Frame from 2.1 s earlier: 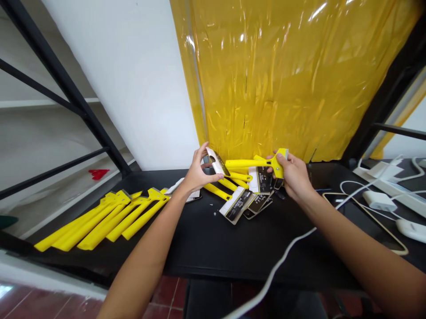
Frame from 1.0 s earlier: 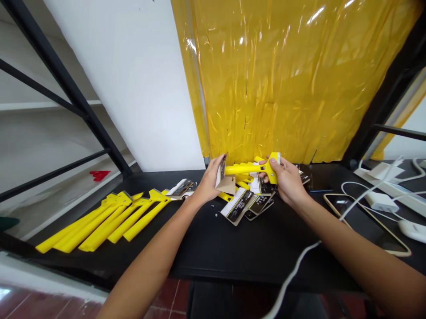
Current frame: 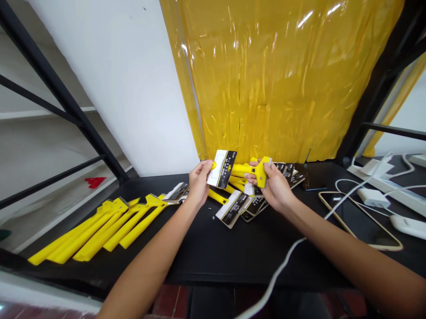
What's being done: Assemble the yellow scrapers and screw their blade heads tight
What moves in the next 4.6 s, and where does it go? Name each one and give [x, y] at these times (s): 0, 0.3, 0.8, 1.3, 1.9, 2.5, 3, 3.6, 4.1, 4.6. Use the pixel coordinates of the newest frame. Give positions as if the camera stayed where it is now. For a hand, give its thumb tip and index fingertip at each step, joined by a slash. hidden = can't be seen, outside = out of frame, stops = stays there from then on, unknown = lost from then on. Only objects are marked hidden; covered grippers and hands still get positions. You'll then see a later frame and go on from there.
yellow scraper: [244, 169] [233, 171] [219, 176] [218, 175] [231, 172] [242, 173] [239, 175] [239, 175] [239, 175] hidden
yellow scraper: [128, 226] [128, 226] [128, 226] [128, 226] [128, 226] [139, 216] [124, 197] [243, 167] stops
black and white cardboard sleeve: [222, 169] [231, 174] [243, 176] [241, 176] [252, 173] [261, 175] [260, 175] hidden hidden hidden
black and white cardboard sleeve: hidden hidden hidden hidden hidden [177, 192] [177, 192] [179, 189] [181, 187] [217, 165]
left hand: [212, 162]/[213, 163] [226, 170]/[226, 167] [235, 176]/[233, 171] [233, 175]/[230, 170] [204, 168]/[202, 179] [158, 213]/[153, 215] [143, 197]/[139, 194] [213, 165]/[207, 154] [188, 189]/[182, 184] [209, 164]/[211, 160]
right hand: [263, 161]/[261, 162] [259, 162]/[254, 159] [256, 164]/[242, 159] [244, 173]/[238, 174] [251, 172]/[256, 177] [257, 174]/[265, 166] [261, 170]/[269, 156] [256, 161]/[253, 166] [257, 161]/[256, 170] [258, 161]/[254, 167]

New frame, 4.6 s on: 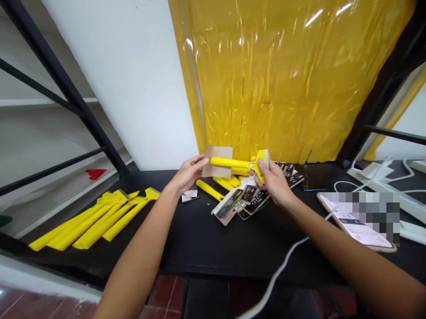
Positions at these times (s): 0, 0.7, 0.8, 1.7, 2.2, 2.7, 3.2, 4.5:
yellow scraper: [241, 164] [237, 165] [236, 167] [215, 176] [217, 173] [235, 166] [239, 173] [234, 175]
black and white cardboard sleeve: [217, 161] [221, 168] [222, 168] [239, 179] [240, 178] [253, 171] [254, 178] [255, 177]
left hand: [209, 160]/[212, 156] [217, 163]/[217, 160] [218, 164]/[220, 162] [236, 177]/[236, 173] [234, 174]/[232, 168] [209, 163]/[204, 160] [230, 185]/[235, 177] [165, 198]/[160, 198]
right hand: [258, 159]/[254, 164] [258, 160]/[254, 166] [259, 159]/[255, 166] [239, 179]/[242, 181] [238, 176]/[240, 179] [249, 167]/[255, 176] [255, 173]/[264, 181] [256, 169]/[260, 160]

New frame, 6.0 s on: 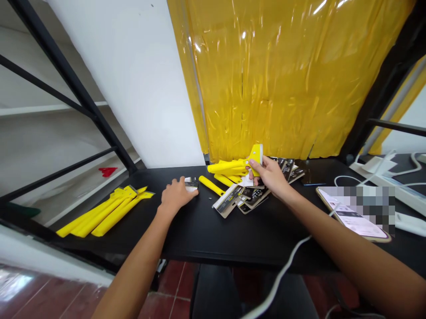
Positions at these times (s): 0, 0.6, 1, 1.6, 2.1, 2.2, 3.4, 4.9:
yellow scraper: [236, 164] [242, 160] [254, 157] [244, 155] [239, 158] [238, 158] [209, 171] [235, 177]
black and white cardboard sleeve: [189, 188] [210, 170] [226, 175] [211, 164] [220, 156] [219, 156] [235, 176] [249, 177]
left hand: [198, 191]/[184, 181] [210, 181]/[209, 154] [224, 185]/[227, 164] [207, 162]/[209, 156] [214, 164]/[211, 148] [205, 159]/[203, 147] [230, 171]/[230, 167] [215, 177]/[216, 176]
right hand: [249, 160]/[251, 167] [253, 156]/[256, 161] [263, 153]/[266, 158] [259, 153]/[261, 158] [252, 159]/[253, 163] [251, 159]/[252, 162] [237, 178]/[238, 179] [252, 173]/[263, 184]

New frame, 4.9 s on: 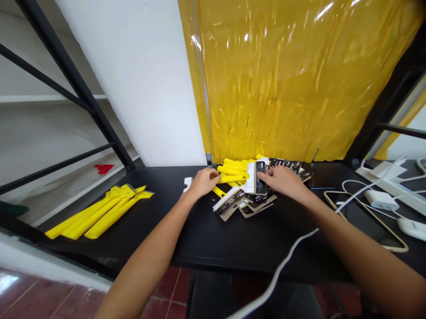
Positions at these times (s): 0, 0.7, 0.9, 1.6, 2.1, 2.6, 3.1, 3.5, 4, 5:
yellow scraper: [241, 177] [233, 181] [233, 181] hidden hidden hidden hidden hidden hidden hidden
yellow scraper: [117, 214] [117, 214] [113, 214] [214, 192] [249, 163] [251, 165] [252, 160] [253, 159] [249, 160] [228, 165]
black and white cardboard sleeve: [188, 184] [188, 184] [188, 184] [188, 184] [188, 184] [188, 187] [221, 155] [226, 156] [230, 162] [234, 165]
left hand: [219, 177]/[219, 176] [156, 192]/[149, 195] [143, 198]/[134, 200] [214, 196]/[219, 187] [199, 191]/[195, 166] [184, 202]/[188, 176] [218, 177]/[216, 145] [227, 178]/[221, 145] [208, 153]/[221, 150] [230, 165]/[229, 160]
right hand: [259, 174]/[269, 185] [251, 175]/[252, 171] [252, 173]/[252, 171] [244, 178]/[242, 181] [260, 157]/[260, 166] [261, 157]/[260, 167] [265, 156]/[261, 164] [268, 152]/[265, 163] [268, 152]/[265, 163] [247, 172]/[248, 172]

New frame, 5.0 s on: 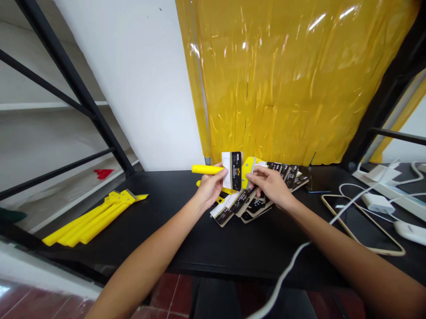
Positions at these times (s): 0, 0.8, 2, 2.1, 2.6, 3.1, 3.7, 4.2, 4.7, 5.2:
yellow scraper: [226, 170] [215, 171] [233, 184] [233, 183] hidden hidden hidden hidden hidden hidden
black and white cardboard sleeve: [232, 170] [238, 176] [250, 183] [249, 184] hidden hidden hidden hidden hidden hidden
pile of sleeved yellow scrapers: [245, 191] [245, 191] [245, 191] [245, 191] [249, 188] [241, 191] [222, 197] [203, 200] [206, 199] [210, 197]
left hand: [228, 169]/[228, 165] [236, 174]/[234, 171] [208, 194]/[227, 173] [210, 193]/[228, 173] [218, 194]/[232, 173] [214, 201]/[227, 176] [200, 211]/[211, 182] [184, 215]/[191, 187] [184, 214]/[191, 186] [188, 214]/[194, 185]
right hand: [245, 176]/[247, 176] [254, 166]/[250, 174] [251, 179]/[255, 191] [252, 180]/[258, 194] [262, 157]/[271, 166] [254, 164]/[260, 166] [232, 167]/[238, 168] [212, 169]/[217, 170] [230, 160]/[232, 161] [217, 233]/[190, 211]

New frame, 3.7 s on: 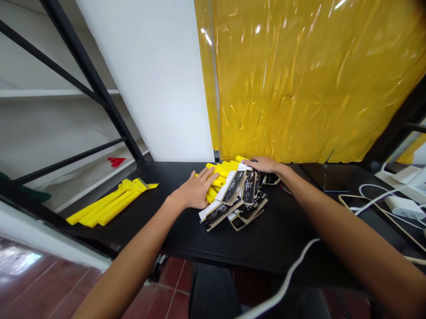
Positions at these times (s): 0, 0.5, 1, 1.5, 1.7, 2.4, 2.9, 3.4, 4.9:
yellow scraper: hidden hidden hidden hidden hidden [116, 208] [128, 200] [132, 198] [242, 188]
pile of sleeved yellow scrapers: [232, 190] [213, 192] [216, 191] [221, 189] [222, 189] [218, 189] [221, 182] stops
small red screwdriver: hidden hidden [281, 186] [281, 186] [281, 186] [281, 186] [281, 186] [281, 186] [308, 156]
left hand: [209, 202]/[221, 175] [192, 205]/[200, 178] [192, 204]/[200, 177] [197, 205]/[203, 176] [196, 205]/[203, 176] [142, 193]/[136, 188] [150, 190]/[142, 185] [149, 189]/[145, 184] [262, 171]/[258, 174]
right hand: [242, 161]/[248, 162] [221, 161]/[226, 163] [240, 153]/[242, 154] [226, 225]/[200, 202] [221, 223]/[201, 202] [222, 223]/[208, 203] [267, 184]/[262, 170] [371, 231]/[374, 207] [311, 156]/[311, 154]

